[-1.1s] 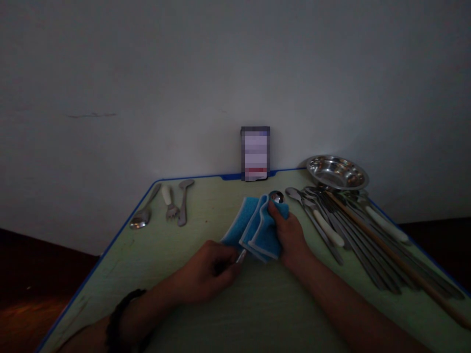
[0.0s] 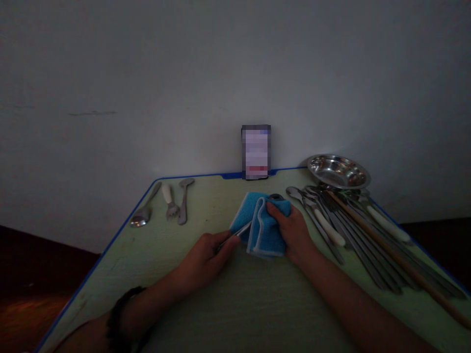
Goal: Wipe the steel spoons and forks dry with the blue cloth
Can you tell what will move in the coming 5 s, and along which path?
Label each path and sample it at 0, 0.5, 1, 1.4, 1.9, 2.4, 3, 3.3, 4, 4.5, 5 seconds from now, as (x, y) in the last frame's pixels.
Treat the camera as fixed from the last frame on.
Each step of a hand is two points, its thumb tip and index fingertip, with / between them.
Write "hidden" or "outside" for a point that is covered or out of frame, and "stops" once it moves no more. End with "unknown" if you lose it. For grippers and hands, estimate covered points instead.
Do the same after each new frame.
left hand: (238, 239)/(233, 258) (237, 248)/(229, 268) (239, 251)/(232, 269) (239, 251)/(232, 268) (240, 252)/(232, 270) stops
right hand: (269, 203)/(268, 204) (271, 202)/(268, 207) (266, 204)/(267, 206) (271, 206)/(270, 207) (267, 204)/(268, 210) (270, 205)/(270, 211) (272, 212)/(274, 212) (271, 202)/(271, 206) (266, 206)/(269, 209) (268, 207)/(270, 212) (271, 203)/(268, 206)

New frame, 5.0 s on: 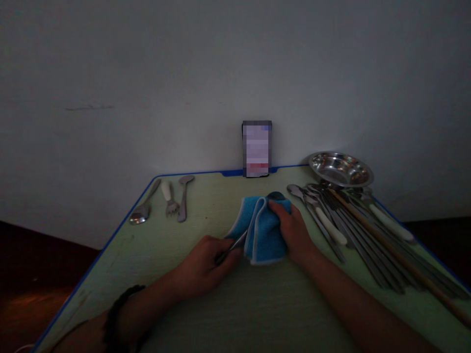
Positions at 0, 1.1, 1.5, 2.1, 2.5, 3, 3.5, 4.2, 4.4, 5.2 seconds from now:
blue cloth: (261, 228) (265, 232) (265, 232) (265, 233) (265, 232) (266, 234) (264, 234) (260, 227) (262, 219) (259, 224)
left hand: (240, 253)/(229, 269) (240, 253)/(228, 270) (239, 253)/(228, 270) (239, 254)/(227, 270) (240, 253)/(228, 270) (240, 253)/(227, 270) (238, 247)/(228, 268) (240, 254)/(230, 270) (237, 254)/(227, 270) (233, 234)/(220, 264)
right hand: (271, 200)/(268, 204) (267, 202)/(268, 209) (266, 202)/(267, 209) (265, 205)/(268, 210) (265, 204)/(268, 210) (264, 206)/(267, 210) (270, 202)/(268, 208) (266, 201)/(266, 208) (272, 196)/(270, 198) (262, 209)/(263, 203)

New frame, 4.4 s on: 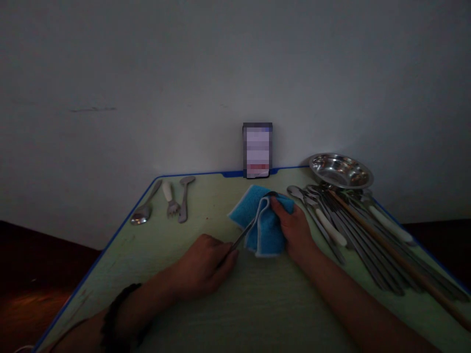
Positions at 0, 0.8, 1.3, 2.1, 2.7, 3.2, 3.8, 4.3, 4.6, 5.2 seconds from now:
blue cloth: (262, 220) (260, 225) (260, 223) (262, 218) (261, 226) (267, 211) (260, 225) (279, 272) (281, 278) (287, 265)
round steel spoon: (249, 226) (246, 221) (248, 223) (247, 231) (247, 231) (250, 227) (257, 218) (267, 241) (260, 246) (257, 230)
left hand: (238, 255)/(228, 270) (234, 235)/(221, 265) (240, 249)/(227, 271) (238, 252)/(222, 275) (237, 248)/(220, 274) (237, 245)/(228, 265) (242, 254)/(233, 263) (225, 222)/(222, 238) (221, 226)/(216, 243) (220, 218)/(218, 205)
right hand: (273, 197)/(270, 199) (262, 210)/(263, 204) (270, 199)/(268, 213) (271, 199)/(268, 204) (264, 203)/(266, 213) (281, 192)/(272, 193) (269, 200)/(263, 207) (251, 242)/(257, 255) (253, 251)/(259, 257) (260, 238)/(268, 244)

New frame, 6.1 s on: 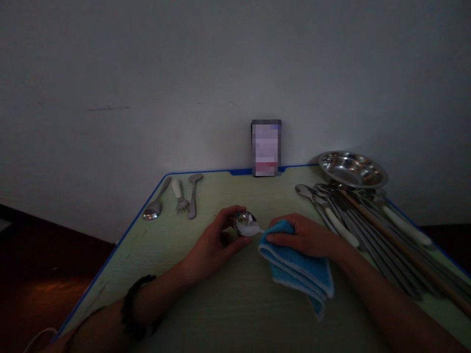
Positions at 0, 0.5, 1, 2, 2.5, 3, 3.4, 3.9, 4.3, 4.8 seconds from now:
blue cloth: (297, 267) (299, 266) (300, 268) (299, 267) (295, 268) (290, 276) (291, 276) (290, 275) (289, 274) (276, 213)
round steel spoon: (277, 239) (279, 237) (277, 239) (284, 244) (287, 248) (291, 254) (292, 255) (293, 257) (295, 260) (281, 221)
left hand: (247, 239)/(244, 212) (244, 236)/(241, 211) (246, 242)/(242, 214) (243, 237)/(250, 212) (245, 241)/(254, 220) (250, 252)/(258, 230) (248, 245)/(258, 230) (250, 249)/(258, 231) (245, 244)/(262, 225) (246, 236)/(246, 245)
right hand: (267, 240)/(276, 246) (269, 238)/(275, 246) (269, 243)/(273, 247) (269, 239)/(272, 245) (267, 241)/(274, 247) (262, 247)/(277, 254) (263, 248)/(274, 255) (261, 247)/(274, 254) (261, 241)/(277, 250) (290, 193)/(284, 197)

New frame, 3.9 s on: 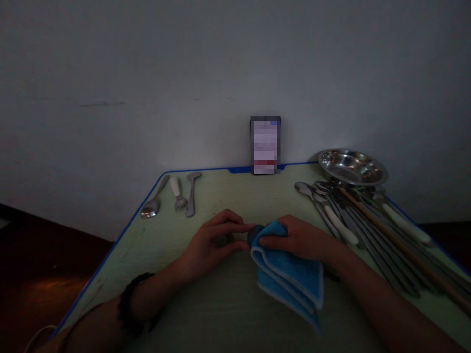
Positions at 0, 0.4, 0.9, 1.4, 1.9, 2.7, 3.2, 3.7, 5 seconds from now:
blue cloth: (288, 273) (287, 271) (275, 211) (267, 214) (273, 208) (270, 214) stops
round steel spoon: (291, 255) (293, 258) (280, 219) (270, 222) (257, 230) stops
left hand: (248, 247)/(256, 229) (243, 241)/(260, 223) (244, 234)/(245, 242) (248, 255)/(243, 259) (244, 249)/(234, 262) (248, 253)/(237, 263) stops
right hand: (260, 245)/(272, 252) (259, 239)/(276, 248) (289, 190)/(283, 194) (284, 194)/(279, 198) (288, 191)/(284, 193) (279, 196)/(276, 195) (291, 188)/(282, 191) (277, 198)/(276, 196) (283, 193)/(277, 193)

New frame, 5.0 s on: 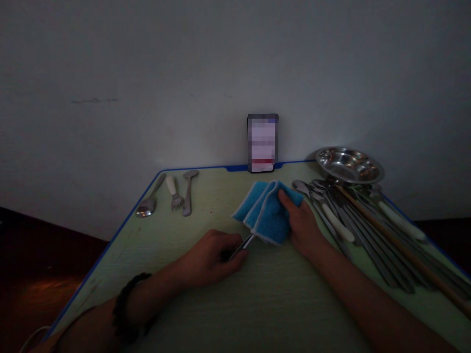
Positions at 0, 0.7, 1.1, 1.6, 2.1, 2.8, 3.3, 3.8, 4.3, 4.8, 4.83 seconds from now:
blue cloth: (266, 211) (267, 209) (260, 215) (265, 212) (268, 209) (265, 212) (254, 206) (256, 205) (255, 204) (252, 210) (253, 210)
round steel spoon: (255, 230) (255, 231) (256, 224) (255, 230) (255, 229) (256, 229) (252, 223) (254, 214) (253, 221) stops
left hand: (246, 254)/(232, 265) (244, 252)/(231, 264) (247, 250)/(241, 260) (244, 254)/(230, 265) (243, 256)/(226, 266) (245, 256)/(233, 266) (243, 253)/(233, 263) (242, 244)/(236, 242) (242, 264)/(245, 256) (241, 265)/(246, 269) (239, 265)/(245, 271)
right hand: (280, 191)/(275, 191) (284, 189)/(277, 191) (274, 197)/(270, 198) (277, 192)/(273, 194) (282, 189)/(276, 191) (277, 191)/(273, 194) (266, 186)/(262, 188) (267, 184)/(264, 187) (264, 192)/(264, 185) (263, 192)/(261, 191) (264, 192)/(262, 190)

